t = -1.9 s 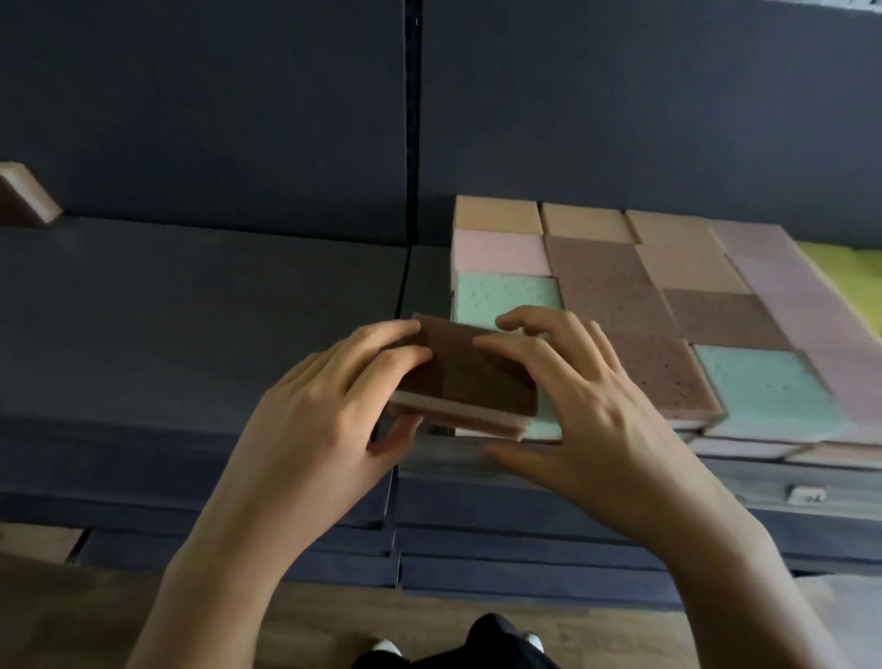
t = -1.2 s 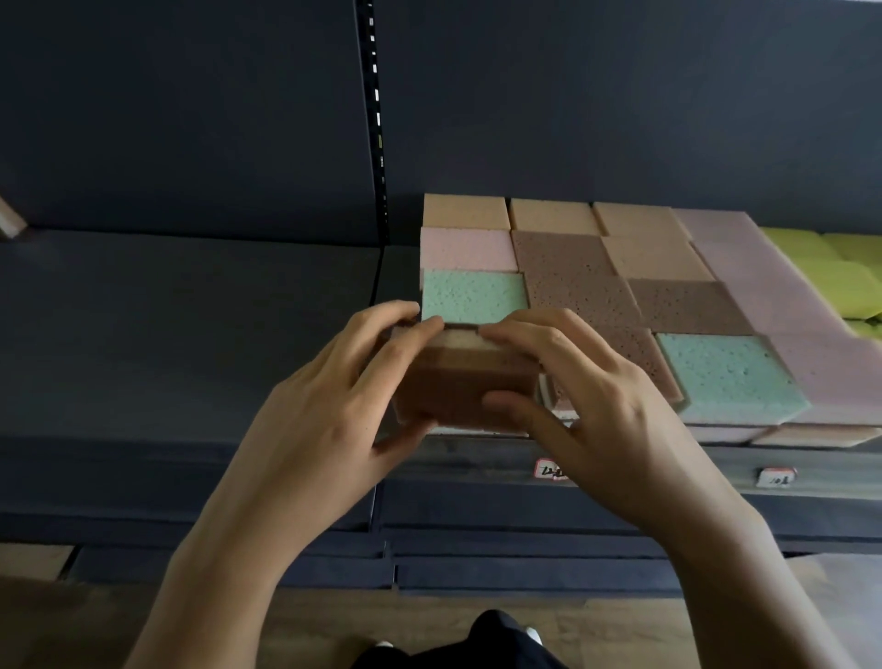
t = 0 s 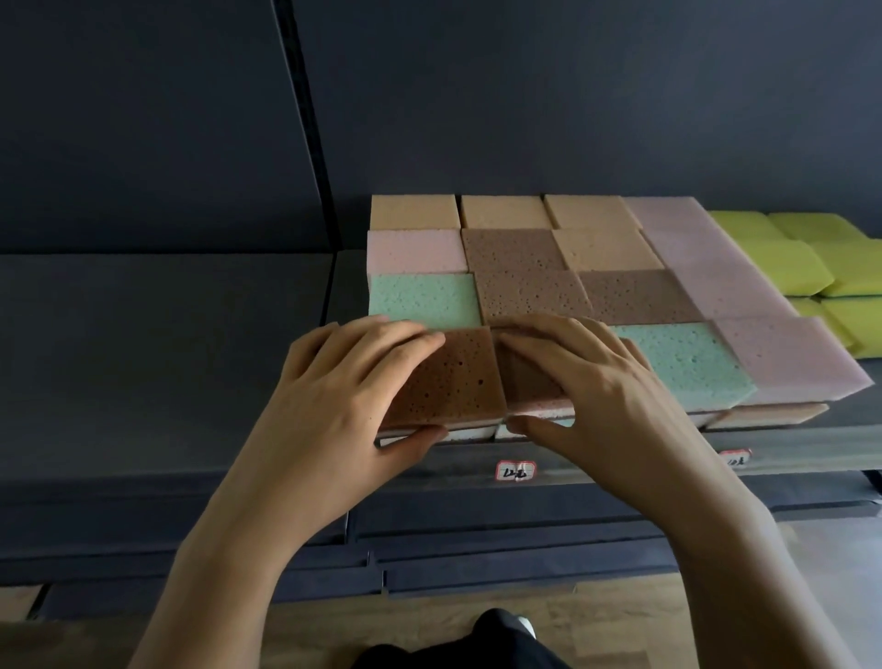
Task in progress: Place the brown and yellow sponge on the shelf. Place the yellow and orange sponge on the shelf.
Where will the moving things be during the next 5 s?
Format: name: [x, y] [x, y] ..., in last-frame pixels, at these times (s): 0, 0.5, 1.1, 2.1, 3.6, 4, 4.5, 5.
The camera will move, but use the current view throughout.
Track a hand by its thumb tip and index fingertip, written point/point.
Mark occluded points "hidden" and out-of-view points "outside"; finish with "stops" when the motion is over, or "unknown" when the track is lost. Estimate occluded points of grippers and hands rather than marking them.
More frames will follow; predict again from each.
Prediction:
orange sponge: hidden hidden hidden outside outside outside outside [173, 424]
yellow sponge: hidden hidden hidden outside outside outside outside [169, 404]
left hand: [442, 431]/[435, 337] [439, 420]/[433, 338] [367, 407]/[352, 344] outside outside outside outside/[27, 318] [227, 444]/[261, 341]
right hand: [512, 427]/[501, 333] [509, 418]/[506, 332] [431, 385]/[437, 319] outside outside outside [88, 402]/[153, 298] [323, 453]/[397, 343]

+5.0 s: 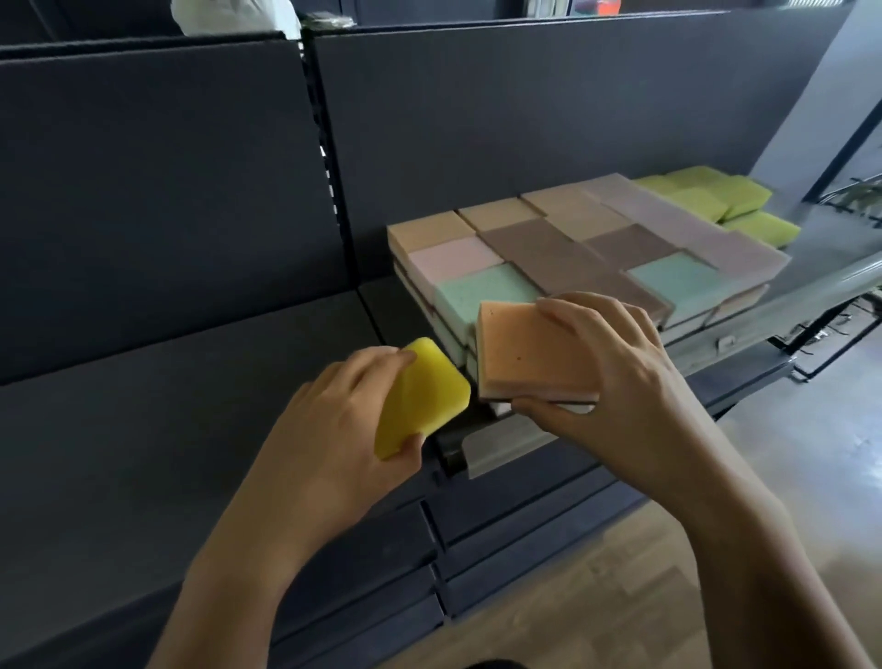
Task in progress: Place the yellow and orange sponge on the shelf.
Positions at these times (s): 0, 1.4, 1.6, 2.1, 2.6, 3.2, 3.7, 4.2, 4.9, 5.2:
orange sponge: [537, 353] [790, 267] [857, 248] outside [838, 203] [870, 187] outside [821, 235] [762, 269] [749, 271]
yellow sponge: [419, 395] [673, 252] [726, 242] [742, 225] [701, 221] [665, 230] stops
left hand: [427, 436]/[419, 345] [672, 292]/[676, 213] [727, 275]/[721, 204] [758, 253]/[740, 190] [723, 233]/[708, 184] [861, 221]/[826, 154] outside/[854, 182] [813, 267]/[765, 220] [792, 277]/[749, 244] [786, 283]/[748, 243]
right hand: [514, 408]/[539, 306] [739, 321]/[779, 247] [801, 299]/[830, 228] [840, 264]/[855, 197] [811, 238]/[817, 185] [854, 220]/[842, 167] outside/[870, 194] [828, 257]/[801, 220] [777, 290]/[755, 254] [767, 293]/[746, 254]

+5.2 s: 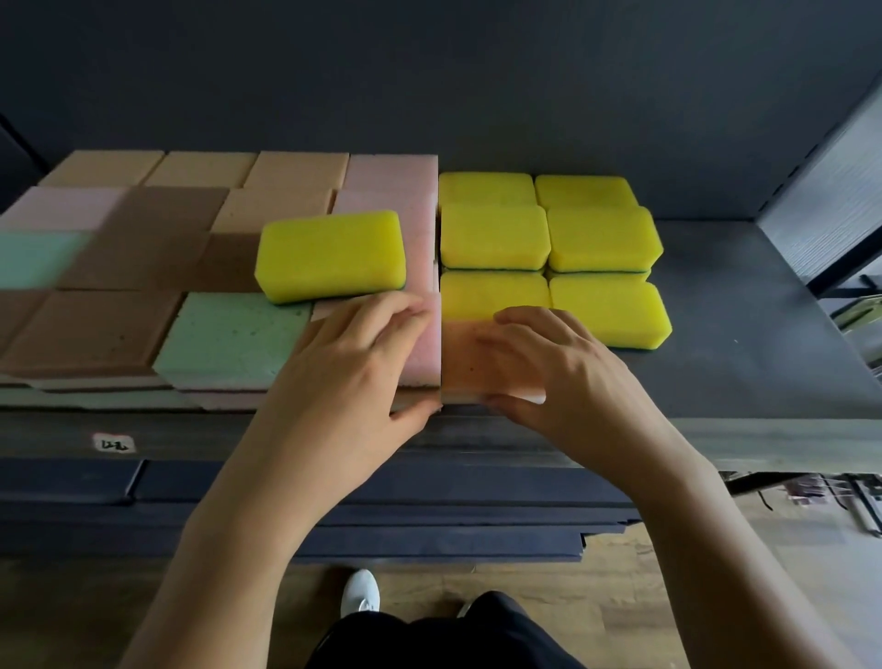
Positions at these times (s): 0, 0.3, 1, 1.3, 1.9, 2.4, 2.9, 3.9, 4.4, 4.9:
yellow sponge: [331, 257] [331, 257] [340, 259] [353, 264] [454, 251] [518, 275] [511, 281] [498, 281] stops
left hand: [433, 405]/[424, 319] [443, 408]/[426, 316] [305, 286]/[293, 190] [320, 286]/[314, 206] [435, 272]/[416, 190] [430, 287]/[423, 259] [433, 283]/[424, 262] stops
right hand: [489, 406]/[483, 335] [483, 405]/[482, 332] [346, 263]/[349, 195] [342, 275]/[348, 205] [447, 269]/[442, 209] [517, 293]/[512, 248] [512, 301]/[503, 259] [497, 300]/[491, 260] [498, 302]/[494, 264] [499, 314]/[492, 261]

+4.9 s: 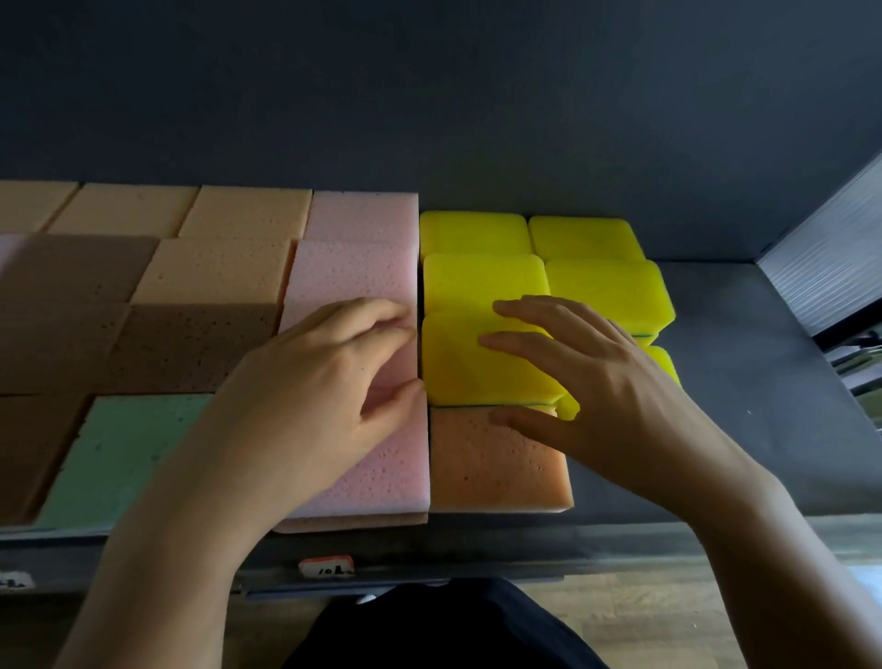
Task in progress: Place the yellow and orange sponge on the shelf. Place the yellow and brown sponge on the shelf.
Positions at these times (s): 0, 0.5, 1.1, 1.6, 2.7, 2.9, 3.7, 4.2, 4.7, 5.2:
left hand: [421, 383]/[411, 339] [460, 406]/[471, 366] [456, 401]/[481, 374] [437, 386]/[454, 358] unknown
right hand: [496, 412]/[485, 338] [501, 473]/[496, 421] [493, 498]/[477, 475] [515, 458]/[501, 427] unknown

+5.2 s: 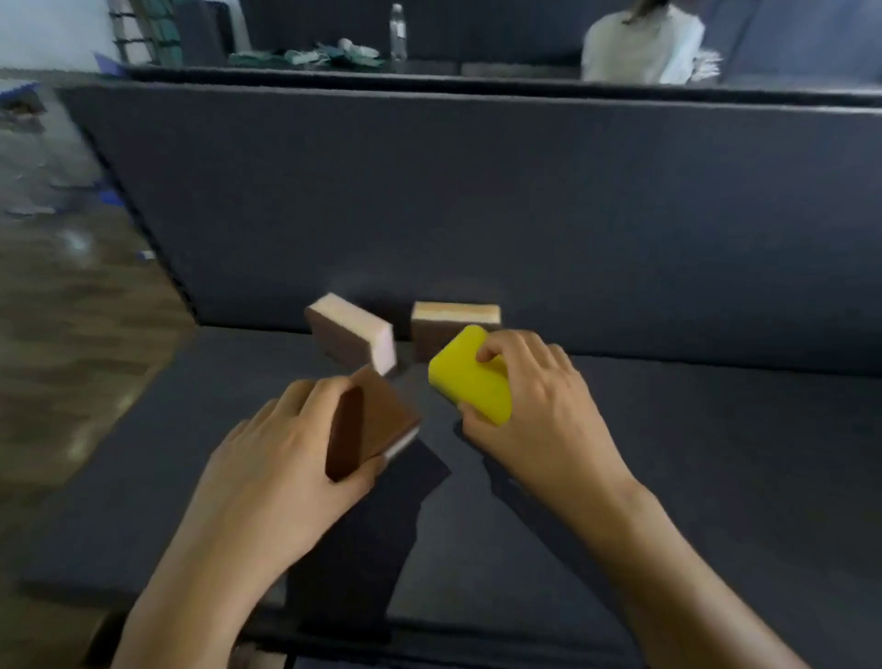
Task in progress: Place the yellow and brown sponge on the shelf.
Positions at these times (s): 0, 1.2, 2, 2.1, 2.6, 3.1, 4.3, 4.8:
brown sponge: [367, 422] outside outside outside outside outside outside outside
yellow sponge: [473, 374] hidden outside outside outside outside outside outside
left hand: [390, 457]/[364, 366] outside outside outside outside outside outside outside

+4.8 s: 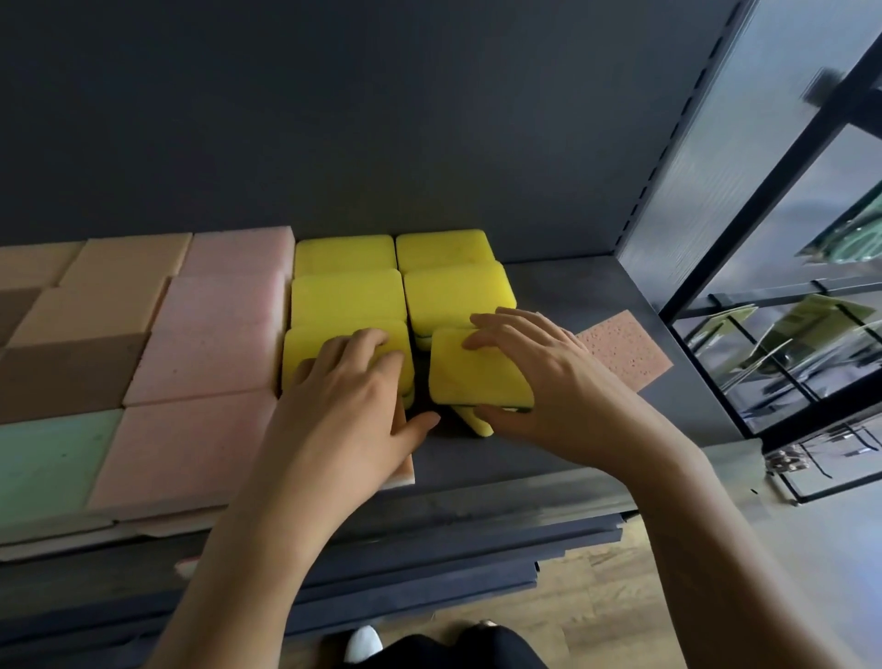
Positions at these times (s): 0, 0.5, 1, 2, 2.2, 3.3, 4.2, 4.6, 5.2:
brown sponge: [623, 352] [587, 374] [641, 364] stops
yellow sponge: [481, 368] [510, 365] [500, 365] [491, 366] [490, 364] [466, 353] [465, 353] [456, 352] [456, 349]
yellow sponge: [475, 419] [475, 419] [475, 419] [475, 419] [475, 419] [475, 419] [457, 395] [450, 401] [449, 395]
left hand: [441, 412]/[406, 351] [552, 415]/[532, 360] [509, 396]/[491, 342] [495, 430]/[460, 362] [470, 450]/[457, 360] [441, 434]/[410, 340] [439, 403]/[413, 350] [413, 405]/[404, 351] [412, 397]/[404, 332]
right hand: [471, 412]/[464, 345] [550, 412]/[560, 318] [545, 382]/[549, 292] [483, 410]/[494, 328] [487, 405]/[497, 329] [461, 382]/[461, 339] [459, 364]/[467, 306] [438, 374]/[461, 293] [459, 399]/[442, 330]

